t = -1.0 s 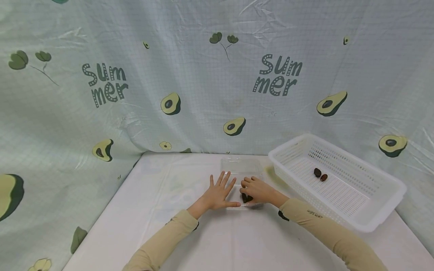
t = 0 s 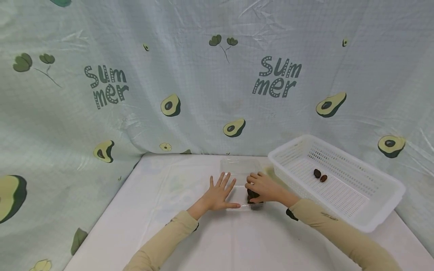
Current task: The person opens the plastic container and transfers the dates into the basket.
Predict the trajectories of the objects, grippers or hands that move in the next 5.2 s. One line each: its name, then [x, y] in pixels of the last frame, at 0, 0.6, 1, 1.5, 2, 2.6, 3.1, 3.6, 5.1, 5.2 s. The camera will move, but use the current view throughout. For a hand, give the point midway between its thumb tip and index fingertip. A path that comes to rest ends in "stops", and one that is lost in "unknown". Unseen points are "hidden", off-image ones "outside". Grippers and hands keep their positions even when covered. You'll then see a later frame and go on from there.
dark brown date: [250, 193] [265, 184] [279, 174] [301, 165] [315, 160] [317, 159] [315, 165] [315, 167] [309, 177] [309, 177]
right hand: [247, 195] [261, 185] [275, 175] [295, 166] [311, 161] [313, 160] [312, 166] [311, 167] [304, 164] [301, 165]

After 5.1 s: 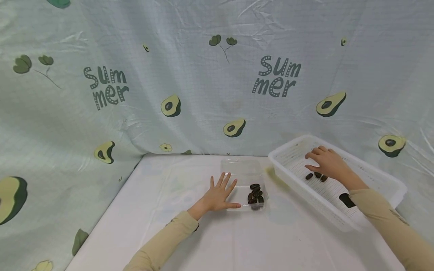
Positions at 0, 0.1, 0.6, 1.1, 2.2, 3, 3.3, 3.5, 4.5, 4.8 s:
dark brown date: [250, 196] [250, 196] [250, 196] [250, 196] [250, 196] [249, 197] [249, 197] [250, 197] [254, 186] [273, 180]
right hand: [303, 163] [300, 165] [283, 171] [265, 182] [246, 194] [246, 197] [246, 197] [246, 196] [259, 188] [271, 181]

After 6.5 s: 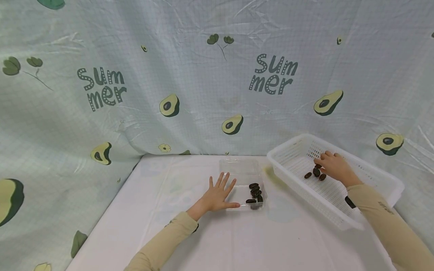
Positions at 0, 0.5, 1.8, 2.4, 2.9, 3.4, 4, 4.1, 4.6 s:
dark brown date: [318, 166] [316, 171] [307, 179] stops
right hand: [316, 168] [315, 172] [313, 168] [295, 166] [281, 170] [260, 184] [250, 196] [249, 196] [247, 199]

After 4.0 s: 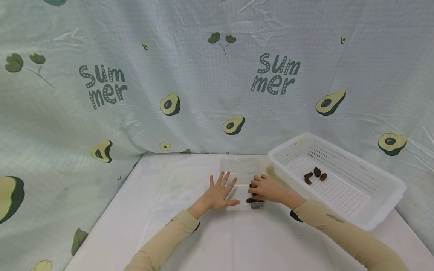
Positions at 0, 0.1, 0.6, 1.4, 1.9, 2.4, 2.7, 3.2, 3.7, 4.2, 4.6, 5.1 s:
dark brown date: [252, 200] [252, 200] [250, 200] [250, 199] [250, 197] [254, 187] [266, 183] [284, 174] [303, 161] [311, 156] [313, 154] [313, 159]
right hand: [250, 196] [249, 197] [247, 200] [246, 199] [246, 197] [254, 188] [262, 183] [280, 174] [299, 161] [308, 157] [309, 156] [309, 161]

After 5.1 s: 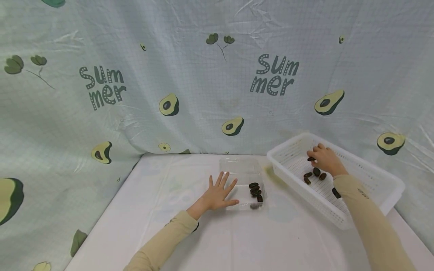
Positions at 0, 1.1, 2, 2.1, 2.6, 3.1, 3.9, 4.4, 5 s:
dark brown date: [312, 159] [301, 173] stops
right hand: [308, 160] [308, 162] [287, 167] [284, 169] [266, 181] [254, 191] [249, 195] stops

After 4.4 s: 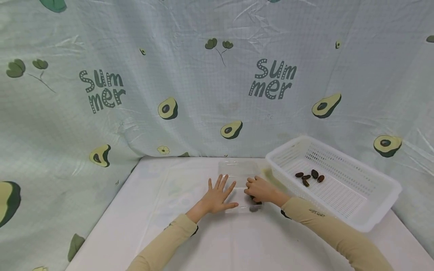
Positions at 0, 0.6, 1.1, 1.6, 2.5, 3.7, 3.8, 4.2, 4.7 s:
dark brown date: [253, 197] [253, 198] [252, 195] [268, 182] [308, 163] [296, 170] stops
right hand: [248, 196] [247, 195] [248, 193] [264, 180] [305, 164] [306, 162] [307, 162] [304, 160] [288, 165]

